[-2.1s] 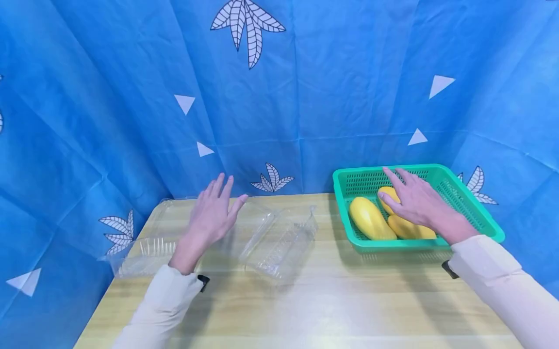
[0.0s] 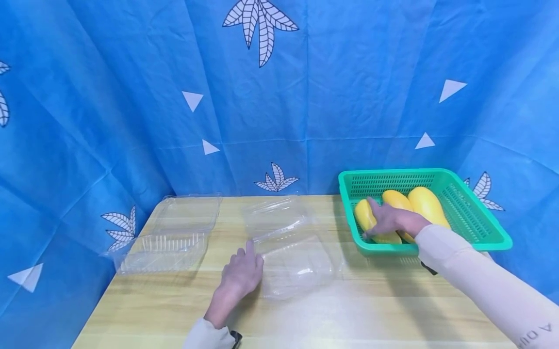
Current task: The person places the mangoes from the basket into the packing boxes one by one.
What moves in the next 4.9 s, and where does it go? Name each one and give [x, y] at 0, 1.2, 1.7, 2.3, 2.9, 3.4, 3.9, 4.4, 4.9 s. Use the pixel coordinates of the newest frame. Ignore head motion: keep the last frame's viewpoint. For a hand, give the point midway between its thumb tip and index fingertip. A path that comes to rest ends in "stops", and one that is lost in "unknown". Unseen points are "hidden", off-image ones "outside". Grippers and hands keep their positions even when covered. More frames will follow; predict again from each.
large yellow mango: [374, 221] [380, 214] [385, 211] [382, 194] [384, 192] [371, 194] [353, 199] [329, 212] [307, 226]
right hand: [363, 217] [370, 204] [376, 198] [381, 182] [386, 186] [373, 192] [354, 199] [328, 213] [307, 227]

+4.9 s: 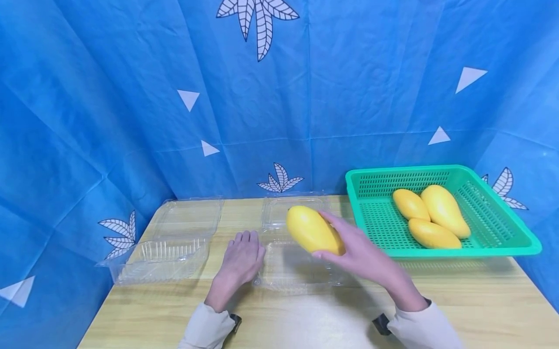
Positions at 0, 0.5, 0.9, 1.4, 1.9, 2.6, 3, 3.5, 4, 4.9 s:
large yellow mango: [314, 232] [305, 251] [298, 261] [294, 263] [292, 267] stops
right hand: [313, 233] [304, 251] [296, 260] [294, 262] [293, 263] [292, 263] [299, 256] [316, 237] [350, 196] [393, 174]

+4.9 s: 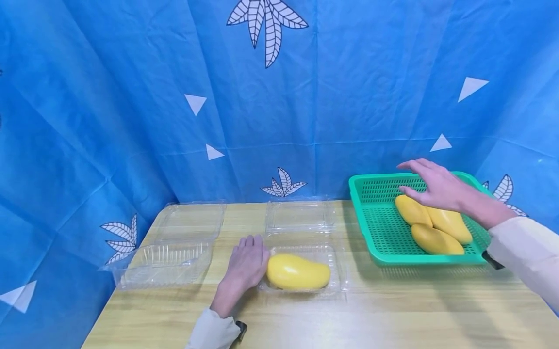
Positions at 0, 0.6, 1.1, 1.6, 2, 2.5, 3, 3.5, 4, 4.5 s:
small orange-yellow mango: [413, 211] [413, 211] [413, 211] [414, 212] [414, 211] [414, 213] [415, 213] [418, 207] [415, 199] [416, 195]
right hand: [397, 180] [405, 190] [405, 195] [402, 202] [402, 205] [401, 213] [402, 210] [403, 200] [398, 194] [399, 186]

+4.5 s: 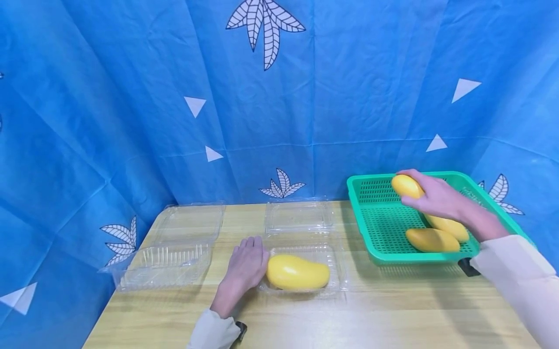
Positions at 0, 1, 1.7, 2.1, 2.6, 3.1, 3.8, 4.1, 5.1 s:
small orange-yellow mango: [412, 193] [420, 195] [421, 203] [420, 203] [409, 204] [387, 207] [374, 213] [370, 216] [363, 221]
right hand: [396, 186] [407, 186] [414, 189] [413, 192] [403, 195] [380, 200] [366, 207] [363, 210] [352, 215]

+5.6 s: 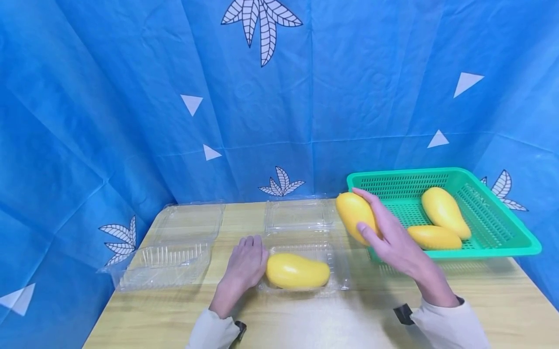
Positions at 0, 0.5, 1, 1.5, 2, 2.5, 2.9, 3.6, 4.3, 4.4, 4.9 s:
small orange-yellow mango: [357, 218] [349, 220] [336, 224] [332, 229] [328, 232] [320, 242] [314, 248] [309, 248] stops
right hand: [353, 208] [342, 213] [330, 223] [325, 227] [319, 231] [313, 241] [310, 247] [304, 248] [302, 244] [303, 241] [322, 213]

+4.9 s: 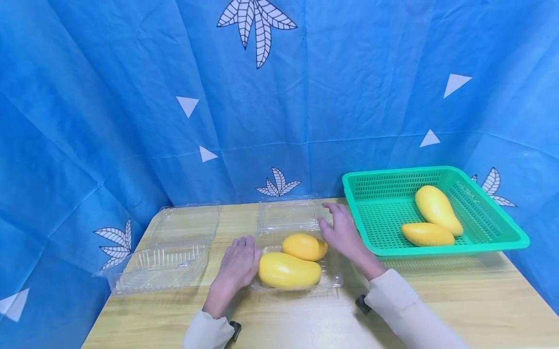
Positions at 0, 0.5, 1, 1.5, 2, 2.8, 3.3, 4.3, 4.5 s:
clear plastic clamshell box: [293, 248] [293, 249] [292, 250] [292, 248] [291, 242] [286, 233] [287, 230] [286, 224] [286, 223]
left hand: [251, 252] [250, 252] [249, 253] [249, 254] [250, 252] [248, 238] [249, 226] [252, 218] [250, 222]
right hand: [318, 212] [323, 210] [320, 215] [319, 214] [318, 209] [314, 201] [314, 201] [309, 220] [309, 222]

